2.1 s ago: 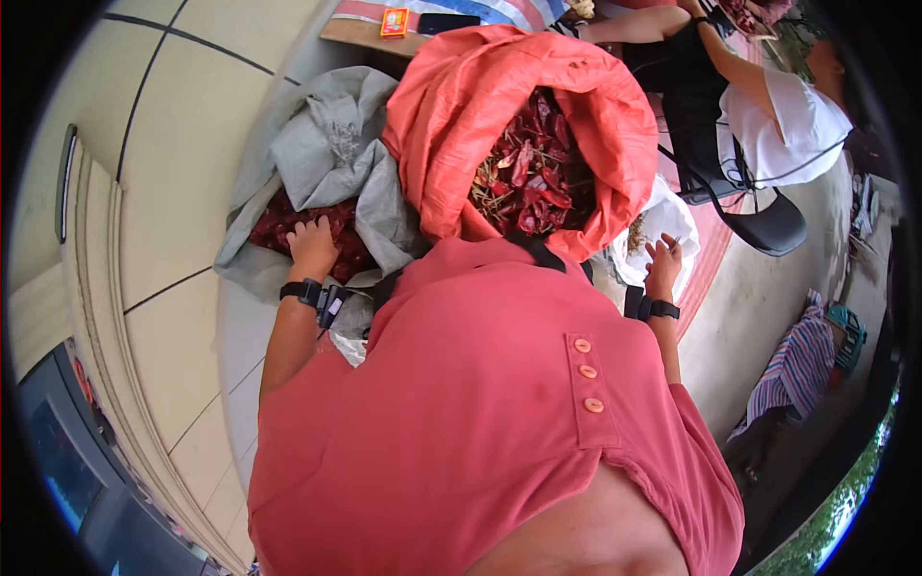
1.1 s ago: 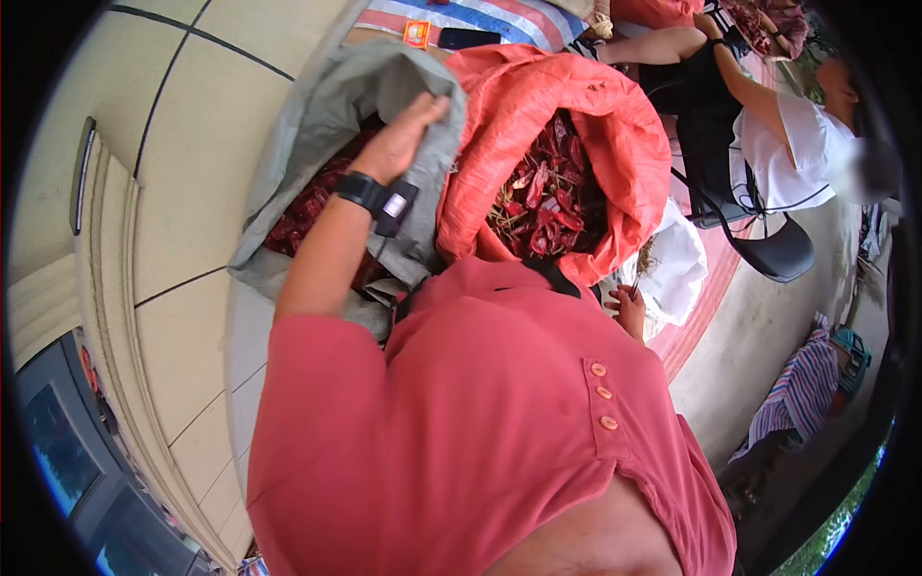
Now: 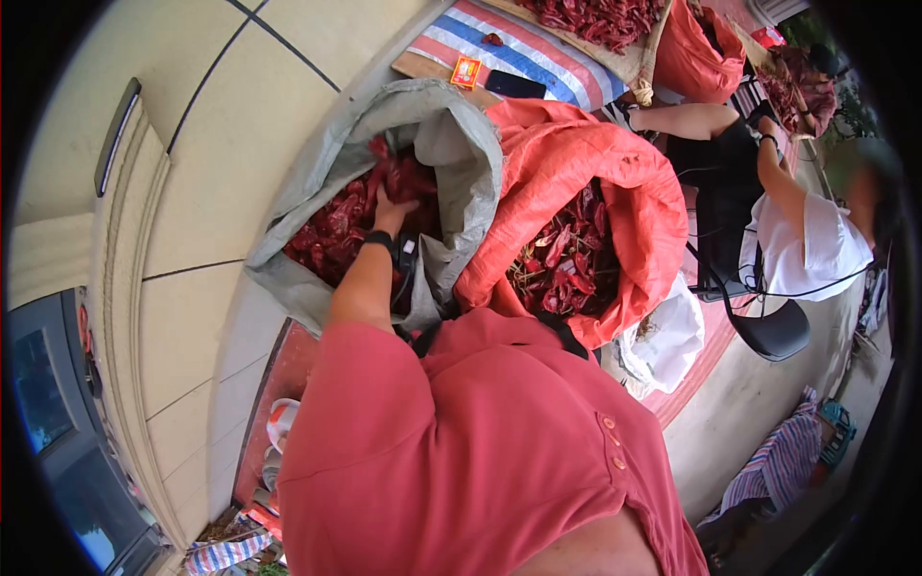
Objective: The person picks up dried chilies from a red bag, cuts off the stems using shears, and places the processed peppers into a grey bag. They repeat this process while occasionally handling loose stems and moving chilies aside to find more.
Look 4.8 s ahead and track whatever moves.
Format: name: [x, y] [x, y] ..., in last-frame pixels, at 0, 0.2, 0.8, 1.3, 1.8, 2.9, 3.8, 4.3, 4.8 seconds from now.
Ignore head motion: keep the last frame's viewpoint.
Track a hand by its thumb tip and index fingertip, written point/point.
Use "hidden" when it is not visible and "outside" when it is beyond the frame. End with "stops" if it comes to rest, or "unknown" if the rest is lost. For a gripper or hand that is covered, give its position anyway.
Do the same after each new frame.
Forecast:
small metal shears: hidden hidden hidden hidden hidden [672, 359] [645, 253] [639, 292] [674, 296]
grey woven bag: [375, 206] [375, 206] [375, 206] [375, 206] [381, 228] stops
bunch of dried red chilies: hidden hidden hidden hidden hidden hidden [601, 253] [613, 263] [635, 289]
left hand: [415, 204]/[381, 181] [413, 202]/[374, 171] [401, 216]/[372, 221] [419, 183]/[396, 176] [472, 307]/[478, 313] [561, 252]/[558, 251] [608, 289]/[615, 245] [631, 281]/[629, 276] [633, 300]/[644, 291]
right hand: [607, 383]/[605, 382] [611, 387]/[609, 386] [614, 382]/[612, 382] [621, 381]/[619, 380] [629, 381]/[627, 380] [661, 358]/[659, 354] [621, 256]/[618, 254] [643, 284]/[642, 272] [673, 266]/[660, 268]

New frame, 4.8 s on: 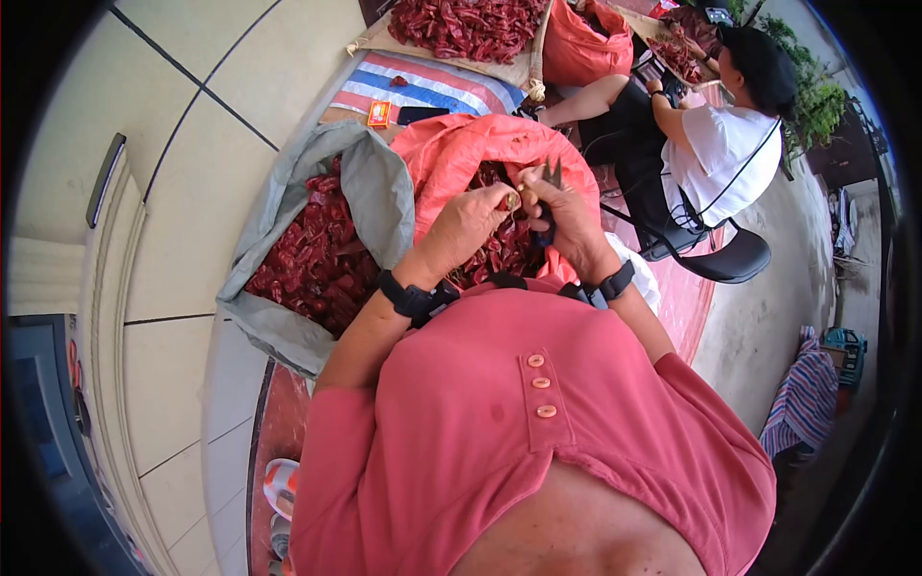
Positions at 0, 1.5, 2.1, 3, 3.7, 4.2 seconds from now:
small metal shears: [547, 199] [521, 188] [522, 200] [520, 192] [521, 193] [516, 187]
bunch of dried red chilies: [506, 202] [483, 183] [490, 196] [496, 182] [491, 190] [493, 183]
left hand: [509, 212]/[514, 201] [488, 194]/[490, 178] [494, 204]/[499, 196] [498, 187]/[504, 190] [490, 193]/[499, 191] [492, 184]/[502, 184]
right hand: [533, 173]/[525, 181] [517, 210]/[522, 178] [524, 223]/[520, 181] [521, 201]/[511, 205] [511, 207]/[513, 192] [506, 197]/[514, 185]

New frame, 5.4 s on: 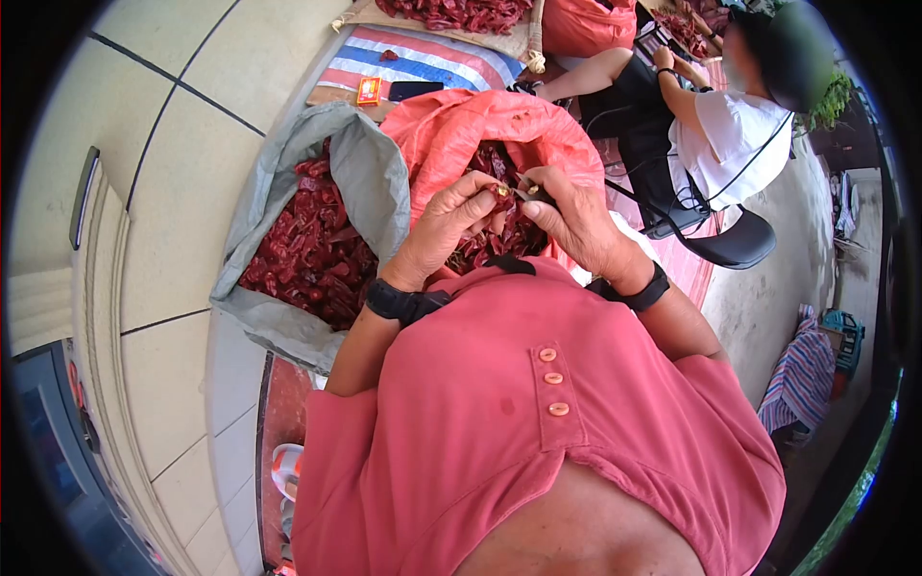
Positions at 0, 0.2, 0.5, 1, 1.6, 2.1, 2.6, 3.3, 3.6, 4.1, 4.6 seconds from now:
small metal shears: [530, 194] [521, 196] [510, 203] [505, 209] [573, 243] [574, 294] [557, 239] [502, 199] [533, 183] [525, 180] [515, 185]
bunch of dried red chilies: [496, 194] [498, 198] [493, 206] [492, 211] [469, 211] [485, 247] [469, 218] [471, 198] [475, 188] [455, 176] [476, 188]
left hand: [490, 194]/[503, 195] [491, 199]/[507, 204] [489, 201]/[501, 209] [490, 208]/[502, 216] [476, 216]/[472, 203] [484, 262]/[488, 251] [485, 226]/[482, 215] [484, 207]/[493, 192] [487, 193]/[497, 191] [471, 181]/[480, 176] [484, 193]/[490, 163]
right hand: [525, 207]/[528, 184] [519, 216]/[519, 188] [507, 225]/[511, 199] [508, 226]/[514, 209] [562, 205]/[551, 221] [570, 280]/[556, 280] [537, 245]/[537, 235] [494, 200]/[491, 189] [506, 180]/[507, 175] [504, 173]/[501, 174] [493, 181]/[496, 175]

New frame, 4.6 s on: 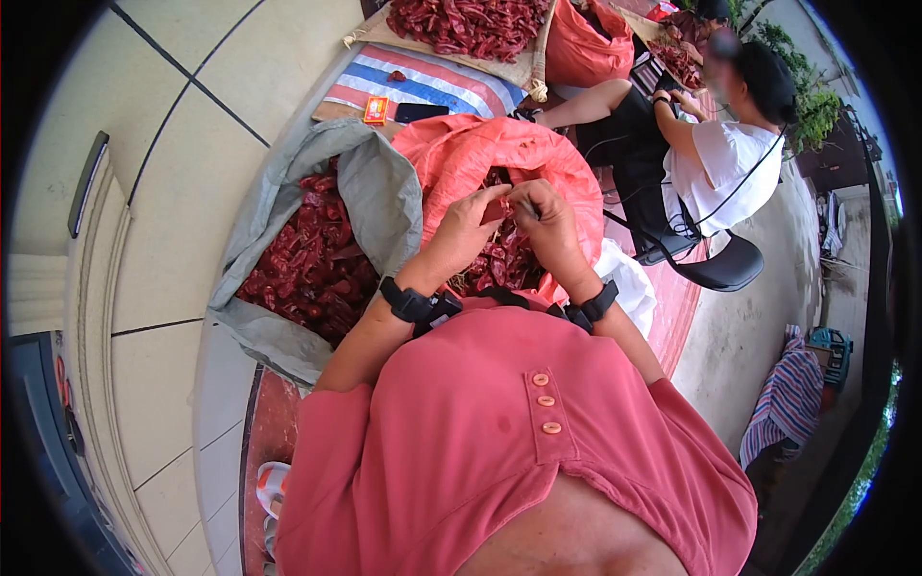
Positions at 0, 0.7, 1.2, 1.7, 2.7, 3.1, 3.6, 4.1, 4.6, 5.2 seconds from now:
small metal shears: [532, 209] [538, 221] [571, 256] [603, 289] [526, 209] [554, 193] [540, 190] [554, 198] [584, 217] [591, 240]
bunch of dried red chilies: [494, 210] [484, 216] [475, 253] [494, 234] [475, 203] [491, 195] [493, 196] [506, 208] [491, 235] [477, 246]
long pale chili stem: hidden hidden hidden hidden [504, 200] [517, 179] [509, 181] [519, 172] [571, 197] hidden
left hand: [501, 216]/[508, 186] [499, 222]/[506, 230] [484, 269]/[486, 259] [494, 246]/[492, 234] [483, 190]/[495, 182] [505, 198]/[515, 190] [512, 208]/[514, 198] [527, 222]/[532, 222] [495, 253]/[499, 239] [479, 266]/[475, 241]
right hand: [511, 204]/[515, 199] [524, 205]/[518, 208] [559, 240]/[558, 243] [594, 294]/[591, 289] [511, 224]/[512, 205] [530, 199]/[529, 198] [514, 190]/[515, 187] [535, 186]/[533, 197] [570, 193]/[571, 198] [607, 298]/[606, 291]

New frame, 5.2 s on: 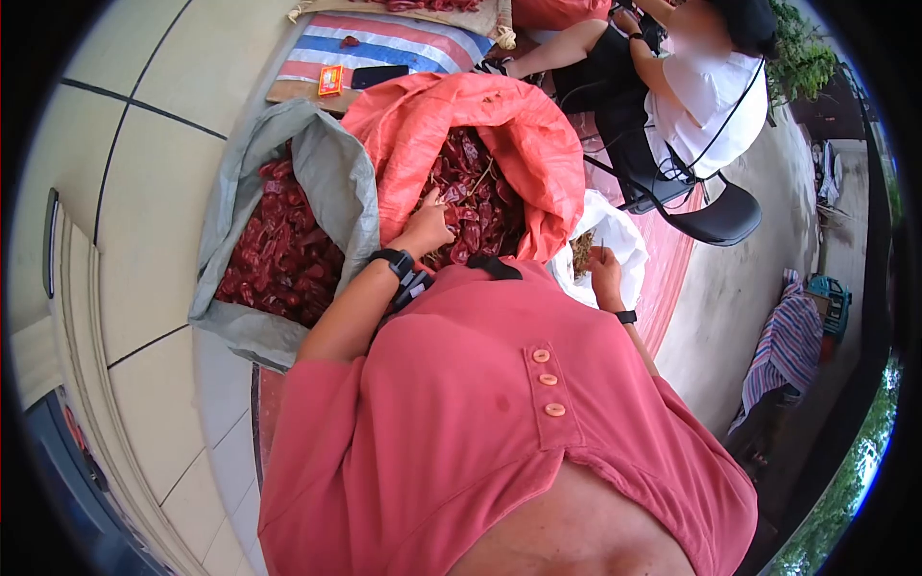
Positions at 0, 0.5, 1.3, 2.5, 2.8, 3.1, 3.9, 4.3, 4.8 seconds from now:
small metal shears: [564, 205] [572, 216] [517, 145] [540, 176] [610, 219] hidden hidden hidden hidden
bunch of dried red chilies: [445, 215] [448, 209] [458, 170] [411, 213] [286, 238] hidden hidden hidden hidden
left hand: [449, 235]/[442, 208] [459, 231]/[457, 201] [485, 191]/[483, 144] [427, 233]/[425, 218] [299, 246]/[285, 237] [303, 267]/[284, 240] [403, 266]/[404, 245] [412, 280]/[395, 252] [423, 332]/[404, 307]
right hand: [592, 257]/[591, 250] [557, 227]/[553, 216] [488, 144]/[487, 145] [531, 144]/[528, 146] [594, 221]/[592, 215] [595, 256]/[600, 252] [508, 184]/[507, 186] [502, 200]/[499, 199] [480, 223]/[466, 215]

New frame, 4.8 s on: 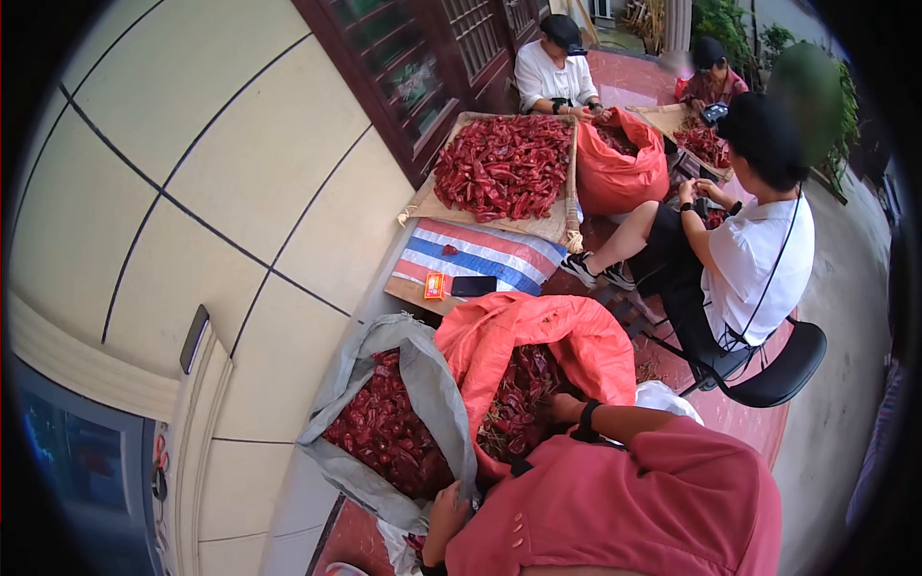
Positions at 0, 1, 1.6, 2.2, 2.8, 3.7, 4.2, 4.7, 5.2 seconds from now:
small metal shears: hidden [537, 411] [537, 415] [526, 410] [610, 404] [491, 432] [494, 435] [496, 436] [504, 427]
dried red chili: hidden [510, 406] [512, 410] [499, 414] [500, 423] [478, 416] [479, 427] [478, 429] [469, 411]
left hand: [467, 502]/[458, 482] [493, 402]/[519, 388] [518, 432]/[520, 402] [500, 427]/[500, 429] [505, 432]/[515, 418] [481, 425]/[484, 415] [482, 434]/[483, 427] [486, 437]/[487, 431] [466, 420]/[473, 408]
right hand: [548, 420]/[537, 412] [521, 421]/[510, 418] [510, 422]/[510, 415] [504, 411]/[508, 417] [592, 403]/[595, 407] [482, 452]/[498, 425] [486, 452]/[497, 427] [489, 452]/[499, 433] [495, 445]/[509, 422]

